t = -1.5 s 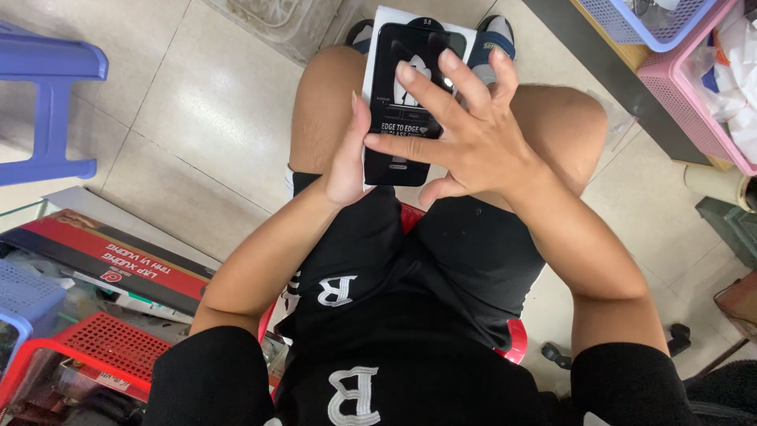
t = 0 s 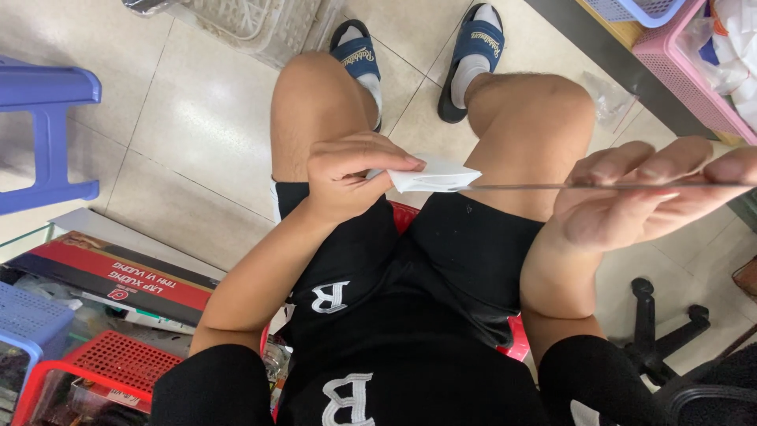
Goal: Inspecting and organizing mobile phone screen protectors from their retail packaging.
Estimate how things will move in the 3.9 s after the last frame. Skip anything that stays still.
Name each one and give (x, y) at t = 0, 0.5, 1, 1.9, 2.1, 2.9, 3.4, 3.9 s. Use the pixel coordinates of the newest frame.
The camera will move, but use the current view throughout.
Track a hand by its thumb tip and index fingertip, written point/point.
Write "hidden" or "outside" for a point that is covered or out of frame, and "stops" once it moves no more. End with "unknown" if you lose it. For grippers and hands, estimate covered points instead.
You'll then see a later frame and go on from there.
black glass screen protector: (597, 186) (545, 183) (525, 165) (423, 136) (415, 139) (409, 179) (405, 169) (399, 172)
white protective sleeve: (428, 176) (425, 177) (431, 173) (407, 158) (405, 160) (404, 172) (405, 168) (399, 165)
left hand: (408, 164)/(412, 160) (407, 167)/(412, 156) (415, 175)/(417, 150) (392, 151)/(391, 132) (393, 152)/(392, 133) (415, 189)/(419, 182) (414, 180)/(413, 171) (410, 174)/(401, 176)
right hand: (666, 182)/(733, 156) (601, 188)/(671, 178) (555, 156)/(662, 117) (439, 150)/(458, 140) (434, 154)/(452, 145) (431, 188)/(453, 176) (428, 175)/(449, 166) (424, 180)/(446, 171)

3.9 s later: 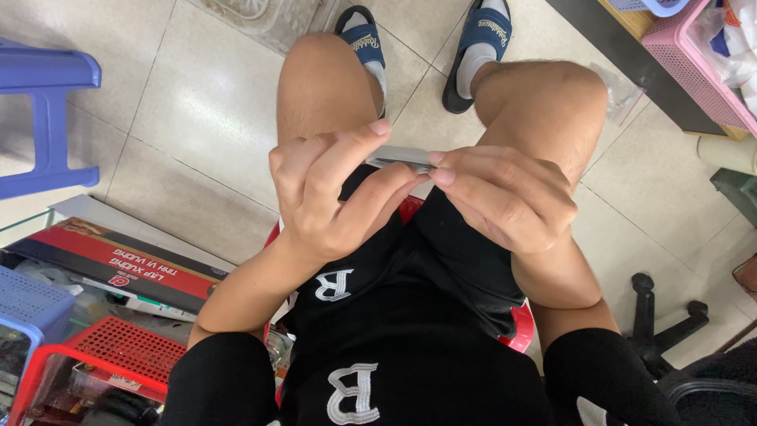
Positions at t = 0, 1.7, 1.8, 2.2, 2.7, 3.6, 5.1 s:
white protective sleeve: (405, 157) (380, 151) (378, 150) (447, 140) (515, 201) hidden hidden
holographic screen protector box: hidden hidden outside (284, 79) (325, 155) (367, 193) (367, 174)
right hand: (430, 173)/(453, 164) (404, 137)/(417, 104) (406, 134)/(418, 98) (479, 139)/(510, 110) (559, 224)/(630, 213) (427, 261)/(438, 200) (430, 218)/(412, 143)

